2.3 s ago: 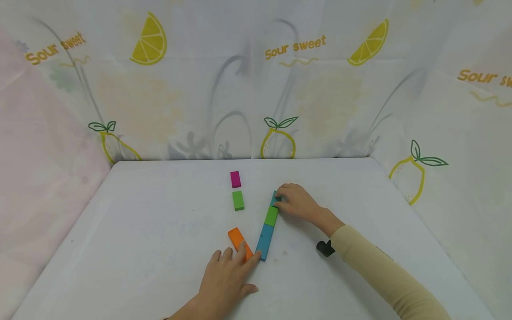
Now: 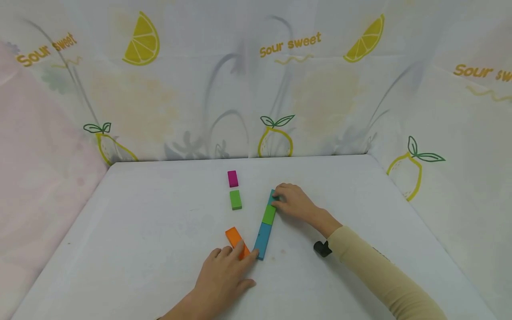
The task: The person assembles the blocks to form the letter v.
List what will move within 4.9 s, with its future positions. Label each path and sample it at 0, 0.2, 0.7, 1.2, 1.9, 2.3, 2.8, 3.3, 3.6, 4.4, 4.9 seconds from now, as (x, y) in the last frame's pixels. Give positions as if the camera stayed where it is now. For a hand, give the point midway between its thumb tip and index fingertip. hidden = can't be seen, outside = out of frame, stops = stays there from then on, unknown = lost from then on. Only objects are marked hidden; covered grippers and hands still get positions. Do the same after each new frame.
left hand: (252, 271) (251, 266) (242, 252) (232, 233) (233, 212) (231, 207) (234, 203) (233, 203) stops

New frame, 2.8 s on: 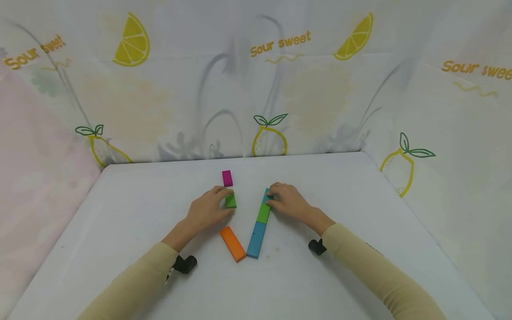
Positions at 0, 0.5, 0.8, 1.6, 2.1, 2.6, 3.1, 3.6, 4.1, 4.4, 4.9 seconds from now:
green block: (230, 199) (230, 199) (230, 199) (229, 200) (228, 201) (223, 203) (222, 206) (220, 211) (219, 216) stops
left hand: (229, 203) (228, 203) (227, 203) (226, 203) (225, 205) (220, 208) (219, 212) (217, 217) (216, 221) stops

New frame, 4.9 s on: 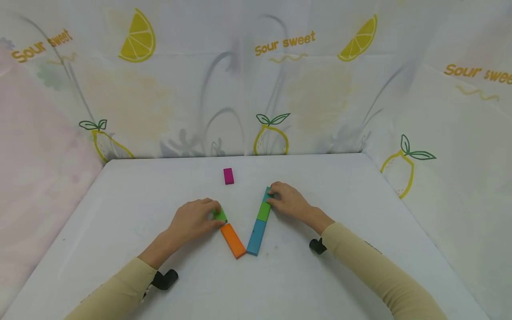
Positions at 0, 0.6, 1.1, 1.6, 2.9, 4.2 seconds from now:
left hand: (216, 221) (215, 219) (216, 220) (216, 221) (218, 223) (215, 206)

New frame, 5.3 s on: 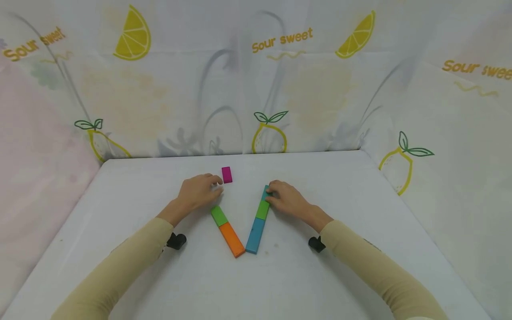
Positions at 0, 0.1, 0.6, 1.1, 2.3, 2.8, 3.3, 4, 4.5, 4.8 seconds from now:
magenta block: (226, 174) (226, 174) (226, 174) (226, 174) (227, 174) (227, 174) (228, 175) (224, 178) (220, 181) (219, 183)
left hand: (216, 188) (216, 187) (216, 180) (219, 177) (225, 177) (225, 178) (226, 179) (223, 181) (219, 184) (217, 187)

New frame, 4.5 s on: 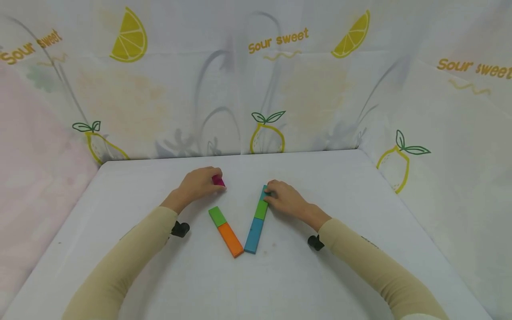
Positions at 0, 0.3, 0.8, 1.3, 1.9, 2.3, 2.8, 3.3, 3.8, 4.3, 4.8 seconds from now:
magenta block: (218, 181) (217, 183) (215, 186) (214, 191) (210, 195) (208, 197) stops
left hand: (217, 185) (215, 187) (213, 189) (213, 195) (209, 199) stops

